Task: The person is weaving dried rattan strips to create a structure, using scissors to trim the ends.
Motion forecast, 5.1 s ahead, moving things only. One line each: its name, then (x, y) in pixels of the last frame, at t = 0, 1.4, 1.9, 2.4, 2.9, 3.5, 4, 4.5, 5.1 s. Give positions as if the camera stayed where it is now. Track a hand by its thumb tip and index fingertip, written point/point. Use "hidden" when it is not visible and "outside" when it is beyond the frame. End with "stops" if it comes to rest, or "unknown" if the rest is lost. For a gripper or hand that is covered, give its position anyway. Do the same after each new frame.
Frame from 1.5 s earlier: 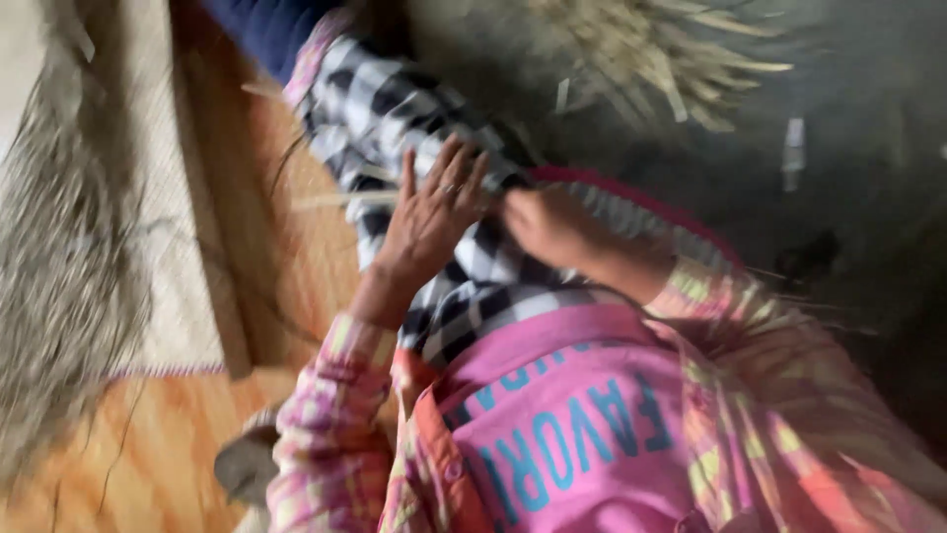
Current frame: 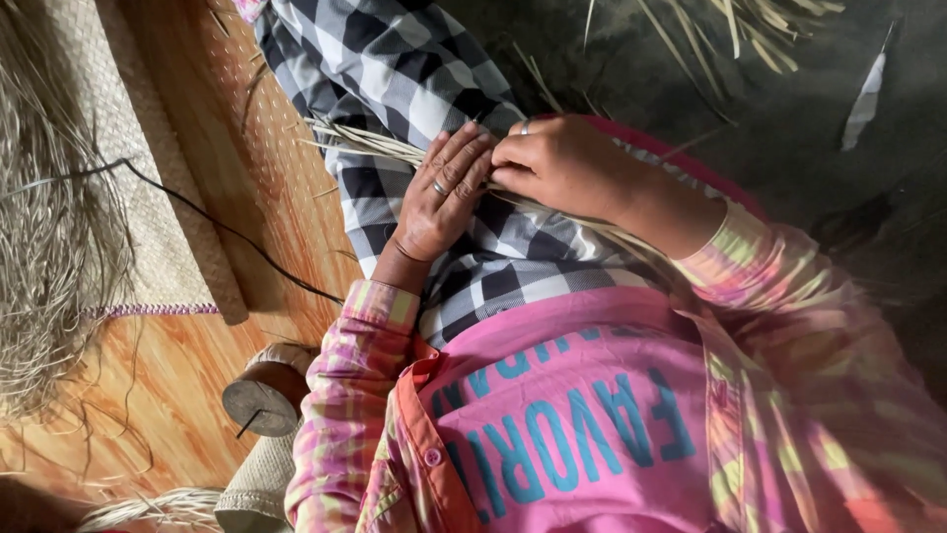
bunch of partly woven rattan strips: (491, 175) (525, 163) (521, 159) (520, 159) (515, 150) (526, 151) (518, 154) (565, 152) (540, 187)
left hand: (490, 182)/(497, 149) (524, 155)/(529, 135) (513, 157)/(527, 134) (505, 165)/(514, 151) (503, 163)/(503, 162) (516, 163)/(520, 153) (506, 155)/(511, 166) (551, 150)/(582, 98) (530, 195)/(540, 184)
right hand: (498, 179)/(504, 168) (534, 171)/(527, 159) (529, 174)/(538, 166) (528, 168)/(528, 157) (525, 164)/(525, 147) (536, 168)/(543, 150) (534, 162)/(528, 144) (556, 161)/(547, 148) (661, 59)/(656, 53)

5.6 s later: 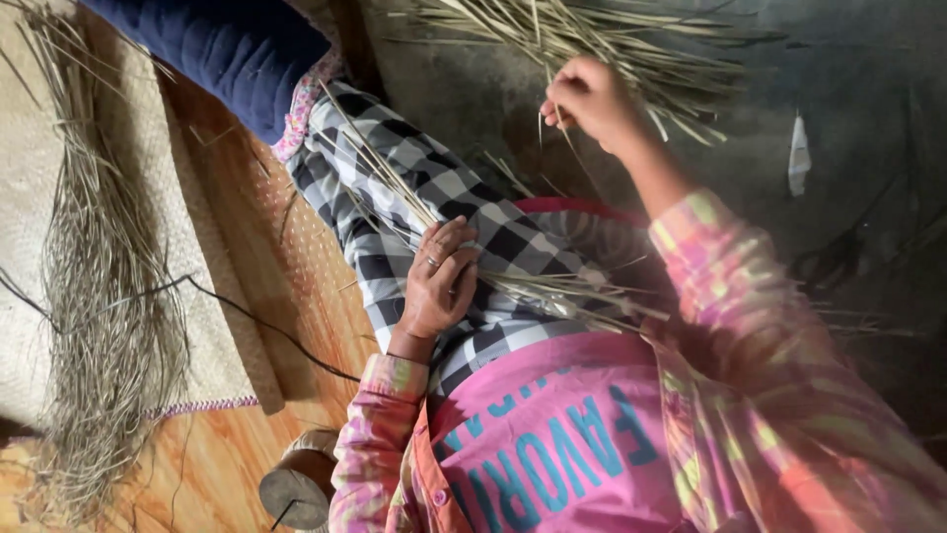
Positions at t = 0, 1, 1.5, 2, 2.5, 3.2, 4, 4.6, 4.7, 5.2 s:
bunch of partly woven rattan strips: (471, 266) (451, 263) (461, 248) (468, 249) (449, 235) (451, 226) (449, 234) (444, 231) (444, 229) (452, 221)
single dried rattan strip: (564, 130) (400, 249) (502, 184) (546, 194) (537, 187) (518, 184) (479, 185) (489, 183) (488, 181) (469, 177)
left hand: (474, 268)/(478, 254) (366, 198)/(386, 179) (221, 251)/(219, 223) (344, 261)/(292, 239) (435, 255)/(431, 240) (447, 240)/(451, 229) (449, 245)/(447, 232) (444, 243)/(442, 228) (444, 245)/(443, 227) (450, 230)/(450, 224)
right hand: (554, 92)/(556, 94) (456, 303)/(469, 298) (480, 220)/(466, 223) (469, 239)/(470, 237) (464, 228)/(466, 231) (473, 220)/(458, 225) (458, 230)/(446, 230) (463, 246)/(442, 243) (466, 243)/(441, 243) (419, 188)/(420, 188)

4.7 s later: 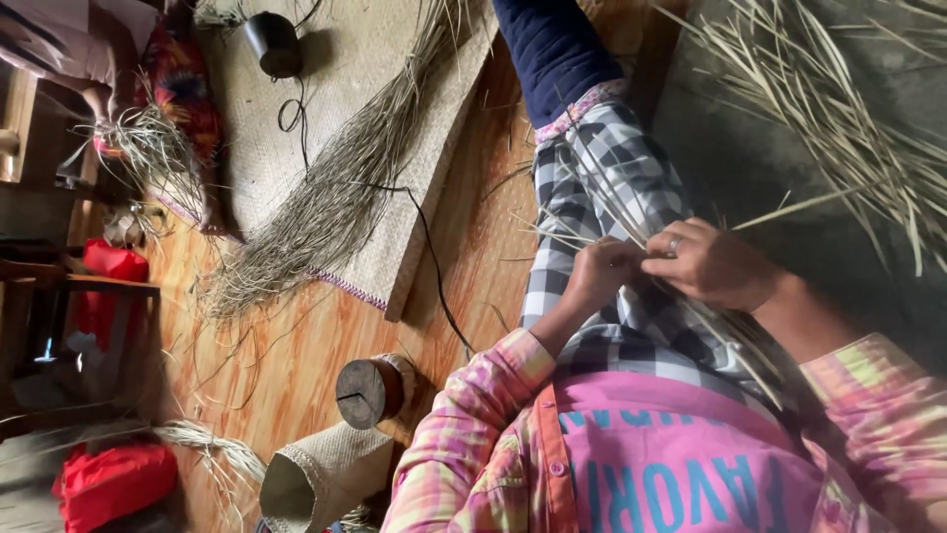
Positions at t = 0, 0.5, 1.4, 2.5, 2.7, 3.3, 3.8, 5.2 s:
bunch of partly woven rattan strips: (647, 255) (658, 252) (653, 254) (663, 243) (659, 244) (669, 251) stops
single dried rattan strip: (722, 232) (709, 220) (688, 242) hidden hidden hidden hidden hidden
left hand: (633, 269)/(643, 254) (645, 261)/(645, 257) (627, 250)/(625, 253) (655, 255)/(655, 258) (660, 254)/(653, 255) (656, 259)/(654, 253) (649, 269)/(650, 260) (654, 262)/(661, 252)
right hand: (664, 275)/(643, 263) (657, 208)/(658, 209) (659, 278)/(662, 283) (667, 263)/(666, 241) (671, 261)/(667, 241) (700, 264)/(688, 241) (669, 264)/(664, 257) (678, 256)/(668, 249)

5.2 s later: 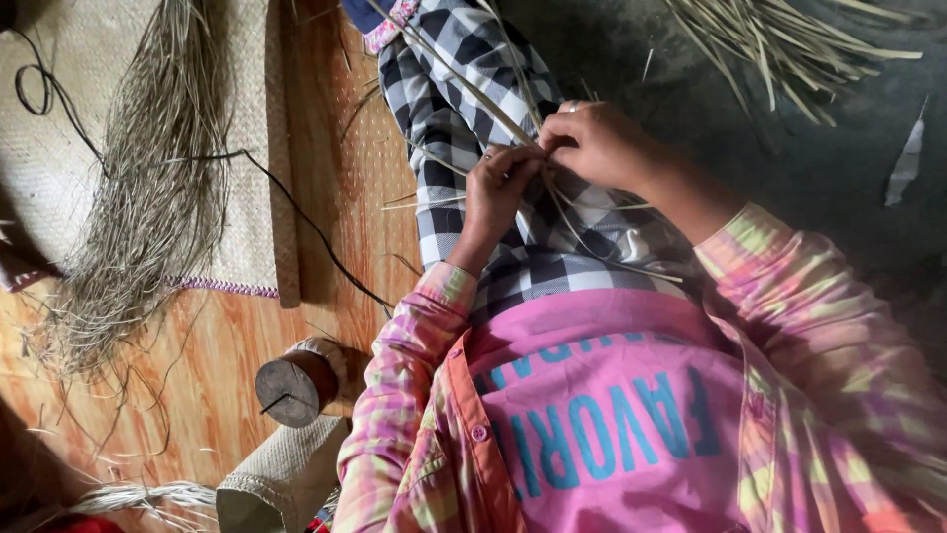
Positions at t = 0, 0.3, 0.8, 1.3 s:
right hand: (558, 153)/(545, 149) (555, 161)/(547, 163) (546, 159)/(539, 150) (560, 189)/(557, 187)

